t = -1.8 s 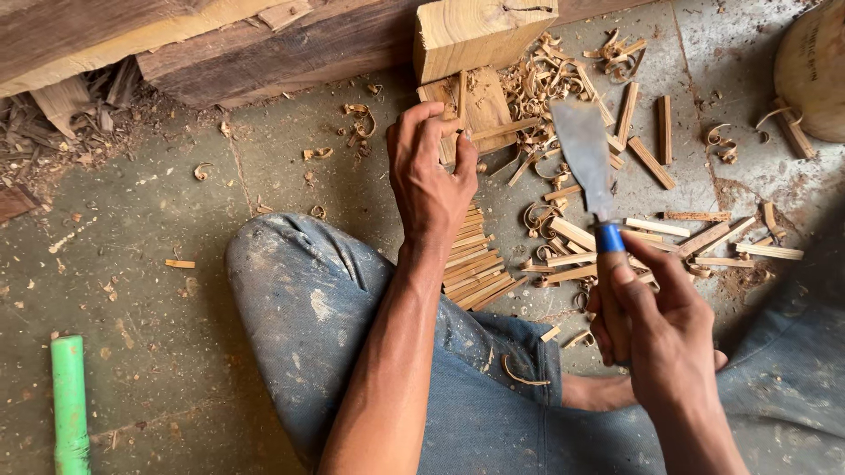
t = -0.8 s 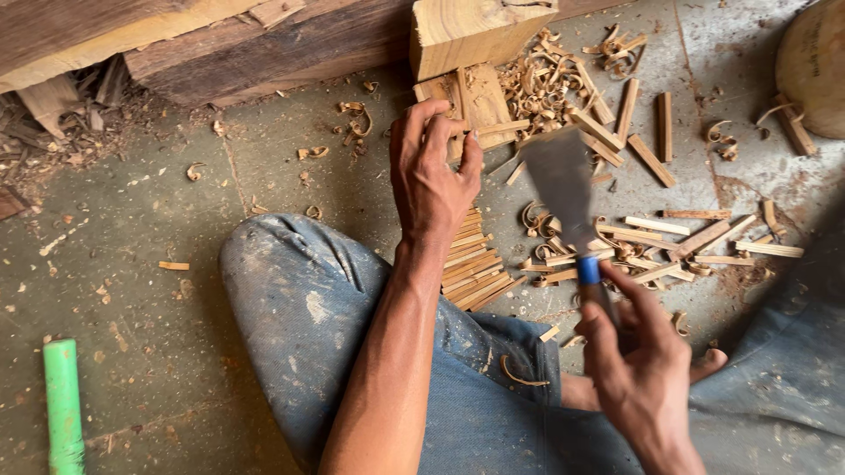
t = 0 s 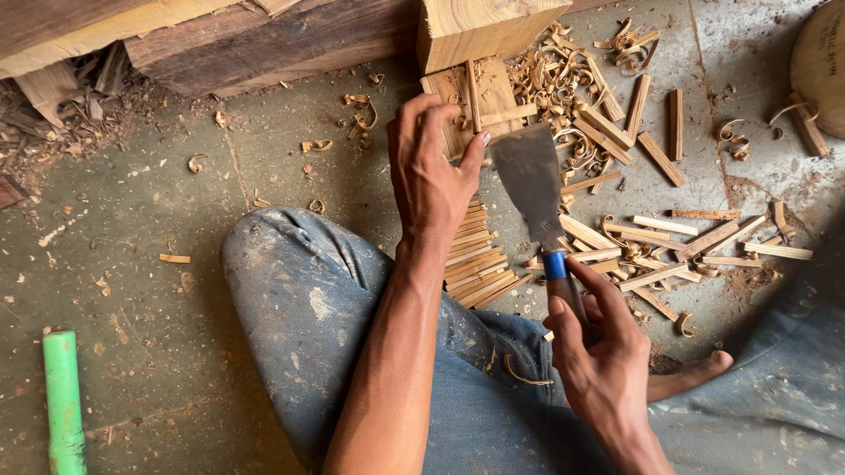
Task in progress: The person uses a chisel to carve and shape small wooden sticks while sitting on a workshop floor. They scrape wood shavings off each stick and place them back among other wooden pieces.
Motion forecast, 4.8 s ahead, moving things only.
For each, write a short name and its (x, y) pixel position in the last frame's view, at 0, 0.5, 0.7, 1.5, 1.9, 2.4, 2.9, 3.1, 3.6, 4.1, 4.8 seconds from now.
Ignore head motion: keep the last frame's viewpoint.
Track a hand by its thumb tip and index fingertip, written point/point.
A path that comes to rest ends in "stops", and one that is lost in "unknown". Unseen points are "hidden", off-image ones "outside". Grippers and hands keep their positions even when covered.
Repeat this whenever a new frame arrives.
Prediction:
wide chisel with blue-banded wooden handle: (549, 240) (535, 236) (521, 234) (516, 213) (512, 207) (502, 195) (551, 190) (591, 204) (562, 219) (514, 197) (495, 163)
left hand: (482, 136)/(455, 114) (468, 143)/(426, 96) (458, 146)/(427, 100) (464, 149)/(422, 105) (470, 145)/(421, 103) (474, 144)/(424, 104) (479, 136)/(452, 99) (478, 133)/(467, 128) (484, 140)/(462, 130) (469, 144)/(428, 103) (470, 144)/(431, 106)
right hand: (559, 305)/(574, 260) (548, 299)/(559, 252) (535, 297)/(545, 253) (530, 267)/(545, 231) (533, 260)/(543, 225) (519, 248)/(530, 213) (569, 238)/(569, 207) (602, 265)/(603, 227) (566, 276)/(572, 239) (523, 253)/(540, 214) (502, 215)/(516, 187)

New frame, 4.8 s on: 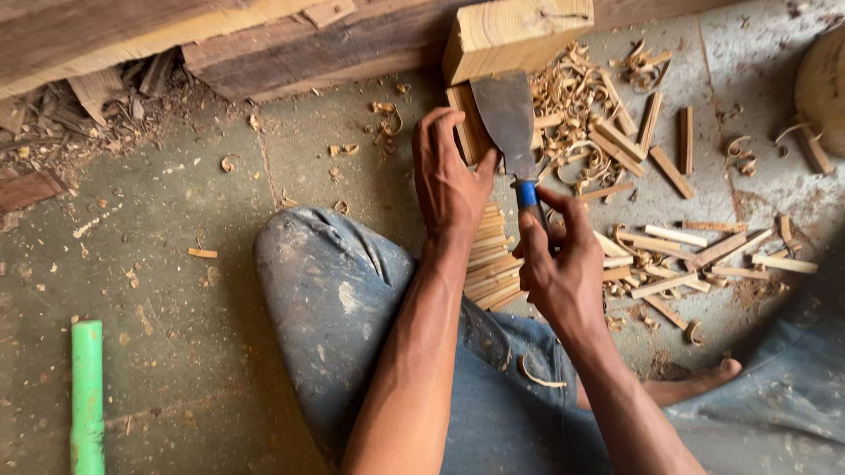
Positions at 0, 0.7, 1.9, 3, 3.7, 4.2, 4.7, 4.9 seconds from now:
wide chisel with blue-banded wooden handle: (523, 174) (623, 224) (632, 259) (663, 259) stops
thin rounded wooden stick: (497, 101) (498, 108) (513, 122) (640, 330) (639, 309) (631, 320) (580, 245) (490, 168)
left hand: (492, 156)/(457, 118) (506, 144)/(492, 134) (477, 153)/(475, 126) (644, 334)/(639, 305) (643, 304)/(638, 290) (635, 325)/(630, 302) (554, 252)/(535, 232) (469, 171)/(453, 167)
right hand: (526, 224)/(539, 198) (626, 279)/(635, 249) (638, 319)/(640, 288) (654, 361)/(642, 343) (646, 345)/(627, 324) (654, 348)/(634, 329) (642, 280)/(625, 263) (580, 185)/(581, 159)

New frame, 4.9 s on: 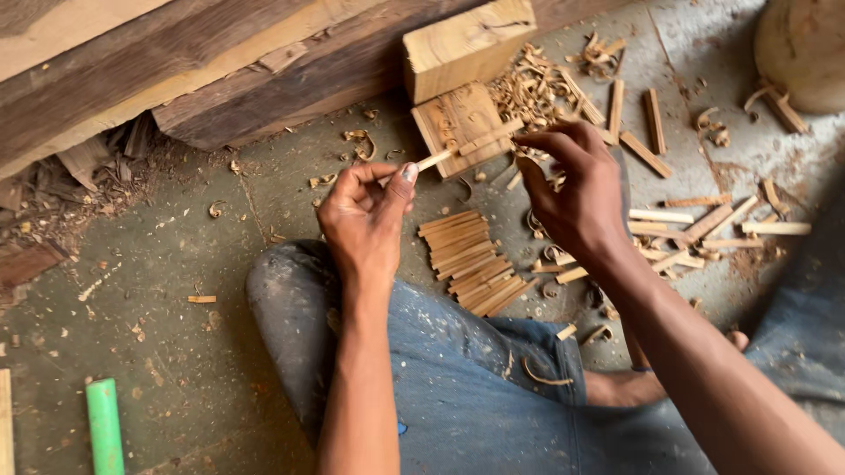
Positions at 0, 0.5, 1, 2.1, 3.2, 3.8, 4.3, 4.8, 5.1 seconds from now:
wide chisel with blue-banded wooden handle: (623, 218) (623, 218) (623, 218) (623, 235) stops
thin rounded wooden stick: (430, 161) (434, 143) (453, 137) (466, 106) (448, 110) (454, 105) stops
flat wooden strip: (491, 137) (461, 142) (486, 130) stops
left hand: (411, 166)/(398, 166) (425, 160)/(414, 154) (450, 160)/(439, 162) (469, 157)/(446, 131) (472, 148)/(466, 140) (461, 146)/(465, 132) (464, 154)/(431, 110) (482, 151)/(472, 114) (469, 146)/(461, 111)
right hand: (525, 164)/(522, 139) (482, 147)/(477, 133) (586, 214)/(597, 186) (618, 320)/(652, 281) (615, 312)/(648, 278) stops

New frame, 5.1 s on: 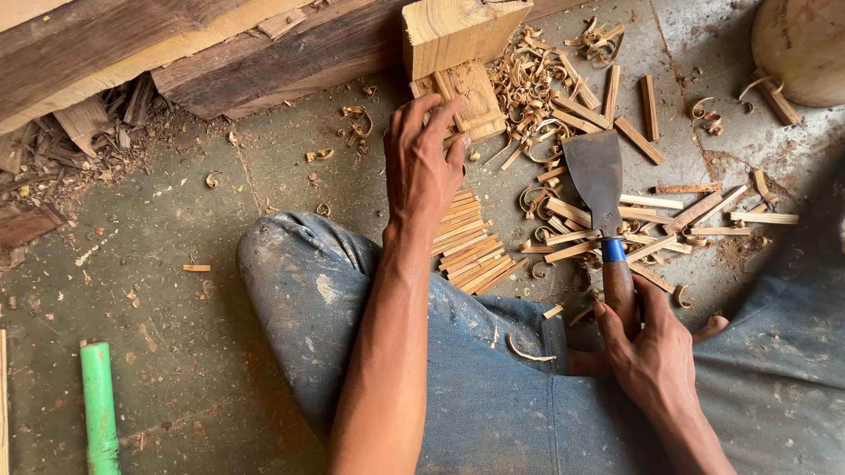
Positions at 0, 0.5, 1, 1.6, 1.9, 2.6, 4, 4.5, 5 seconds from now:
wide chisel with blue-banded wooden handle: (610, 230) (612, 225) (503, 175) (503, 175) (503, 175) (503, 175) (503, 175) (620, 215) (615, 217)
thin rounded wooden stick: (448, 96) (445, 112) (445, 112) (445, 112) (451, 118) (454, 97) stops
flat wooden strip: (481, 120) (481, 120) (475, 140) (348, 143) stops
flat wooden strip: (569, 212) (569, 212) (569, 212) hidden hidden (499, 127) (466, 118) (473, 120) (468, 129)
left hand: (459, 140)/(452, 105) (450, 143)/(446, 133) (452, 154)/(449, 154) (359, 151)/(333, 136) (467, 140)/(452, 100) (468, 117)/(447, 98) (463, 134)/(430, 96) (438, 140)/(441, 122) (459, 145)/(442, 130)
right hand: (600, 308)/(634, 278) (602, 306)/(635, 275) (583, 247)/(592, 223) (545, 207)/(554, 197) (557, 189)/(557, 176) (535, 118)/(533, 112) (579, 193)/(598, 163) (628, 309)/(660, 270) (620, 308)/(651, 268)

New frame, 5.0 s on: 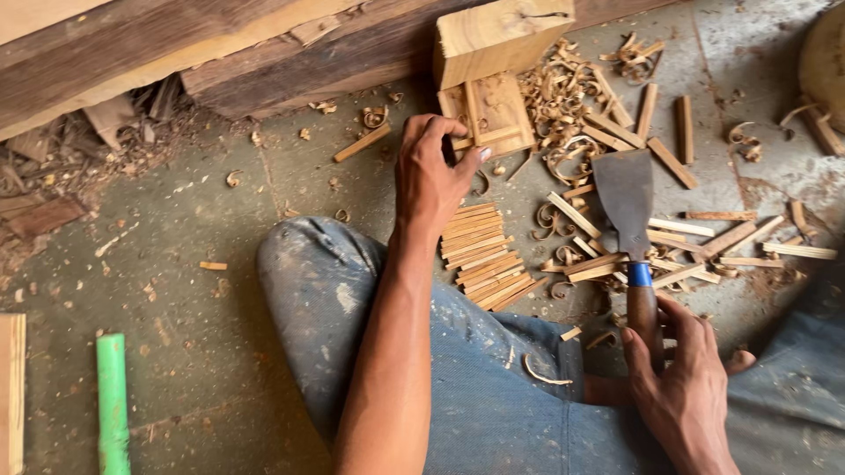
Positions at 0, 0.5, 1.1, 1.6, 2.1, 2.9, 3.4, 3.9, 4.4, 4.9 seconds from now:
wide chisel with blue-banded wooden handle: (636, 252) (633, 249) (478, 231) (462, 190) (482, 195) (501, 198) (531, 208) (516, 206) (508, 204) (491, 195)
thin rounded wooden stick: (473, 112) (473, 112) (473, 112) (473, 112) (473, 112) (471, 95) (468, 98) (478, 96) stops
flat wooden strip: (486, 137) (489, 135) (500, 126) hidden hidden (499, 121) (492, 125) (502, 125) (511, 124) (510, 126)
left hand: (476, 153)/(459, 136) (484, 151)/(457, 127) (436, 161)/(436, 115) (442, 168)/(437, 127) (454, 160)/(436, 125) (479, 145)/(471, 130) (477, 145)/(477, 128) (469, 150)/(466, 139) (460, 149)/(438, 126) (457, 156)/(434, 121)
right hand: (627, 332)/(662, 294) (630, 322)/(645, 293) (542, 296)/(552, 254) (535, 267)/(546, 233) (542, 274)/(554, 240) (567, 276)/(581, 242) (581, 288)/(592, 249) (557, 286)/(561, 247) (537, 286)/(543, 243) (532, 269)/(540, 238)

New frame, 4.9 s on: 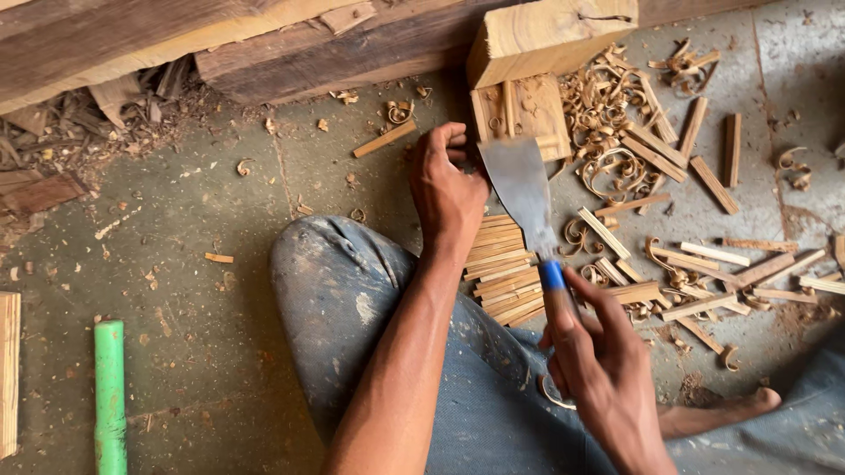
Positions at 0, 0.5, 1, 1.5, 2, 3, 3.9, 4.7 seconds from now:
wide chisel with blue-banded wooden handle: (544, 249) (544, 240) (547, 230) (534, 202) (599, 234) (539, 217) (544, 262) (606, 203)
flat wooden strip: (540, 141) (508, 132) (516, 135) (524, 139) (531, 143) hidden (520, 141) (518, 135)
left hand: (480, 168)/(459, 128) (487, 167)/(456, 127) (492, 162)/(456, 124) (494, 163)/(466, 139) (504, 165)/(504, 148) (492, 164)/(455, 117) (485, 165)/(468, 134) (501, 162)/(471, 138)
right hand: (558, 303)/(565, 266) (554, 298)/(564, 252) (553, 281)/(568, 245) (539, 253)/(550, 223) (607, 291)/(609, 256) (553, 267)/(560, 238) (557, 313)/(559, 279) (615, 265)/(627, 227)

